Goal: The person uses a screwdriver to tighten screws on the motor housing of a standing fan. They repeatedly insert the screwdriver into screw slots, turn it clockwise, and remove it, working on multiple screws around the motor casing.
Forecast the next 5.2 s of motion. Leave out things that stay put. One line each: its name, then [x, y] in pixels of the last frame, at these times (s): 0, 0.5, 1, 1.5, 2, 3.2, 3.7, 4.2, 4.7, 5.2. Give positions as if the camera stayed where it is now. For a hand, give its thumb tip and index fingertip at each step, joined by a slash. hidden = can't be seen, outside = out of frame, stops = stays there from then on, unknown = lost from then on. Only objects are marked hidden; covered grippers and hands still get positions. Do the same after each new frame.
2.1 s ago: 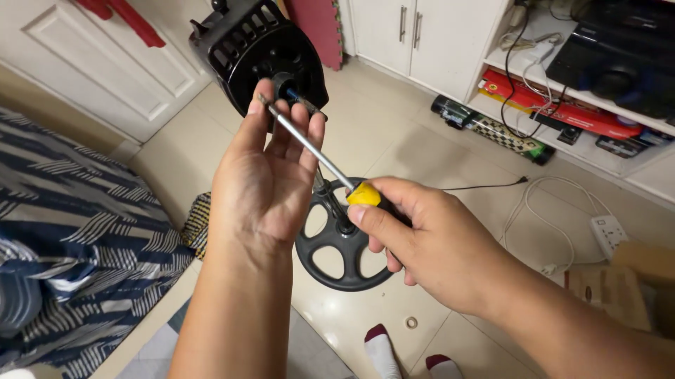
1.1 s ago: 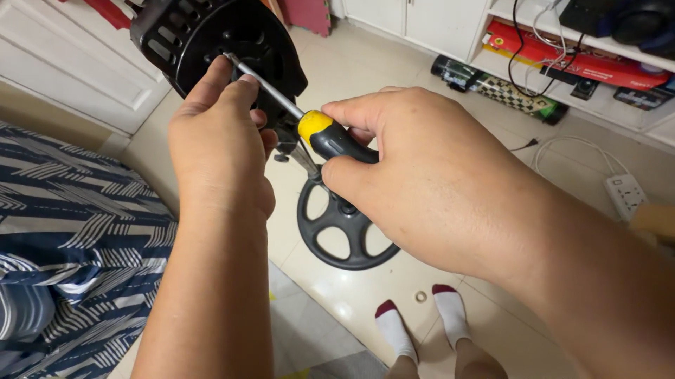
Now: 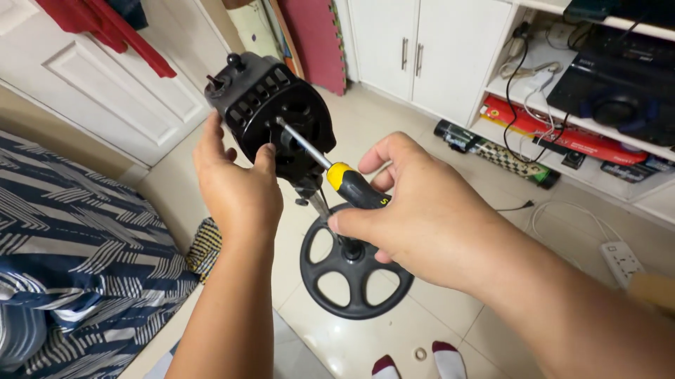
left hand: [269, 149]/[217, 117] [258, 140]/[228, 117] [258, 142]/[230, 122] [258, 143]/[230, 122] [258, 143]/[228, 122] [256, 142]/[227, 122] [255, 142]/[227, 122] [255, 142]/[227, 122] [261, 143]/[227, 122] [271, 144]/[243, 101]
right hand: [341, 214]/[363, 180] [345, 194]/[356, 195] [344, 185]/[348, 199] [352, 185]/[355, 204] [351, 184]/[347, 205] [340, 190]/[343, 204] [349, 177]/[348, 203] [340, 190]/[344, 214] [335, 205]/[354, 181] [346, 179]/[338, 178]

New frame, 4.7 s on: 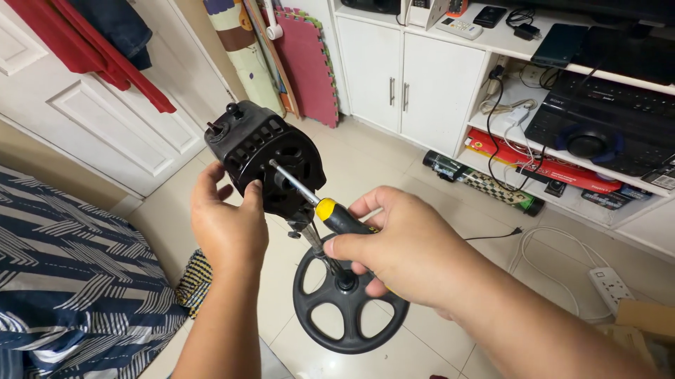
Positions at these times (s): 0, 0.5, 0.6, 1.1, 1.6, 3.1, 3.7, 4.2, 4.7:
yellow and black screwdriver: [333, 215] [329, 219] [333, 220] [333, 221] [342, 218] [326, 220] [331, 219] [348, 213] [314, 244]
left hand: [257, 183]/[225, 164] [265, 184]/[240, 145] [266, 186]/[239, 146] [265, 185]/[240, 148] [265, 185]/[236, 147] [264, 182]/[237, 144] [265, 183]/[236, 145] [263, 179]/[224, 137] [236, 269]/[193, 243]
right hand: [326, 246]/[344, 221] [336, 221]/[329, 219] [350, 208]/[334, 234] [349, 220]/[343, 242] [346, 238]/[356, 229] [331, 242]/[329, 212] [353, 217]/[339, 227] [362, 213]/[353, 216] [337, 250]/[322, 253]

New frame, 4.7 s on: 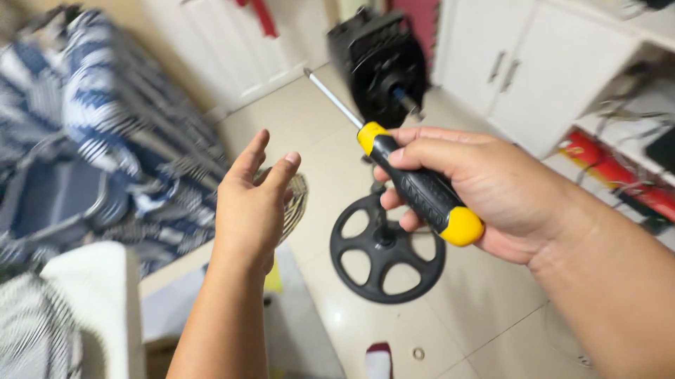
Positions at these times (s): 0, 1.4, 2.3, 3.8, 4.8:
yellow and black screwdriver: [378, 144] outside outside [430, 218] [404, 184]
small metal screw: hidden hidden outside [342, 134] [363, 108]
left hand: [296, 161]/[263, 134] outside outside [332, 131]/[335, 135] [356, 103]/[365, 109]
right hand: [398, 152]/[381, 157] outside outside [416, 233]/[416, 203] [385, 191]/[399, 168]

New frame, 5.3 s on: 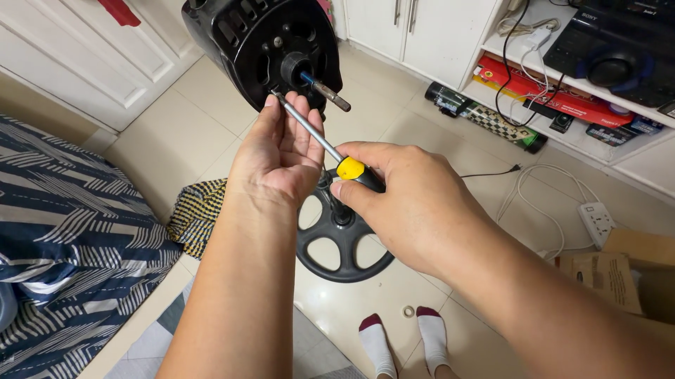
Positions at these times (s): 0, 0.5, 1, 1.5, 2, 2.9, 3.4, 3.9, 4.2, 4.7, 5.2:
yellow and black screwdriver: [354, 172] [355, 167] [356, 164] [352, 155] [345, 158] [345, 154] [344, 153] [352, 155] [343, 159] stops
small metal screw: [274, 93] [278, 89] [280, 90] [284, 83] [280, 85] [277, 86] [277, 86] [280, 84] [278, 85] stops
left hand: [270, 96]/[282, 99] [274, 91]/[285, 99] [275, 89]/[286, 98] [300, 112]/[323, 114] [299, 101]/[320, 116] [302, 100]/[318, 114] [304, 103]/[319, 120] [307, 106]/[324, 120] [309, 102]/[322, 125] [307, 102]/[317, 119] [305, 99]/[315, 122]
right hand: [340, 190]/[347, 157] [333, 182]/[337, 149] [334, 179]/[344, 150] [349, 126]/[330, 158] [353, 161]/[353, 190] [366, 160]/[354, 177] [376, 135]/[348, 169] [384, 158]/[347, 174] [358, 179]/[347, 187] [351, 177]/[350, 178] [343, 185]/[349, 167]

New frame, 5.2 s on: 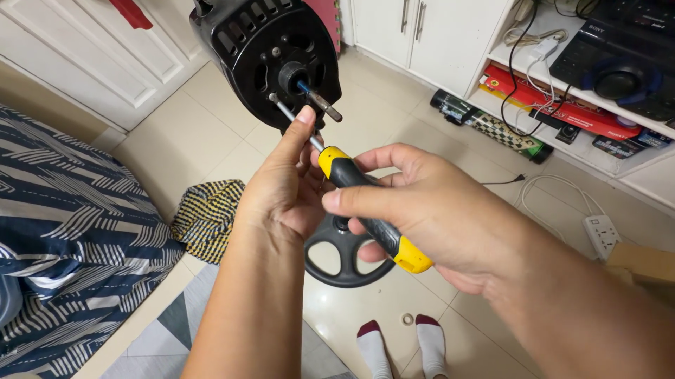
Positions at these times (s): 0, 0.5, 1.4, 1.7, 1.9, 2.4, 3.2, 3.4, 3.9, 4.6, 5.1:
left hand: [304, 109]/[314, 131] [307, 113]/[313, 130] [292, 113]/[306, 120] [291, 110]/[308, 126] [292, 111]/[310, 117] [302, 102]/[307, 124] [282, 108]/[300, 132] [265, 125]/[236, 105] [270, 151]/[243, 90] [266, 149]/[250, 98] [279, 117]/[224, 76]
right hand: [337, 196]/[346, 177] [344, 197]/[359, 177] [363, 154]/[324, 169] [348, 178]/[332, 195] [359, 164]/[327, 185] [354, 169]/[327, 186] [335, 199]/[341, 193] [347, 182]/[338, 200] [344, 175]/[339, 192] [360, 176]/[359, 207] [338, 190]/[363, 188]

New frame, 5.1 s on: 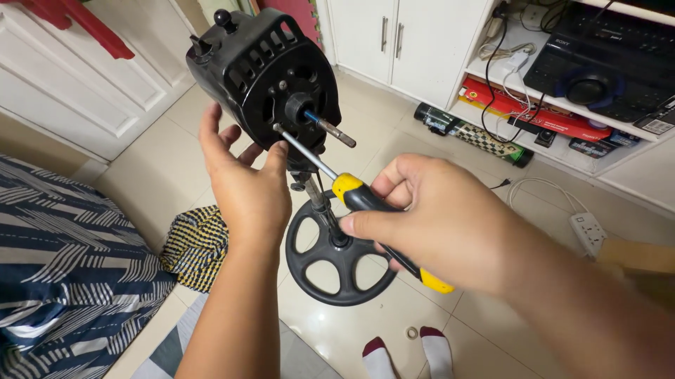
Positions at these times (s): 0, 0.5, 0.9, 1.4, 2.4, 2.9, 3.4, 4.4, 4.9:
yellow and black screwdriver: [351, 192] [347, 189] [355, 191] [344, 194] [357, 219] outside outside outside outside
small metal screw: [277, 127] [272, 127] [275, 128] [272, 127] [284, 143] hidden hidden hidden hidden
left hand: [279, 148]/[221, 111] [270, 148]/[219, 98] [270, 150]/[219, 100] [270, 147]/[219, 97] [263, 207]/[207, 179] outside outside outside outside
right hand: [350, 222]/[372, 216] [372, 178]/[351, 200] [357, 207]/[366, 179] [359, 193]/[339, 210] [370, 208]/[341, 231] outside outside outside outside

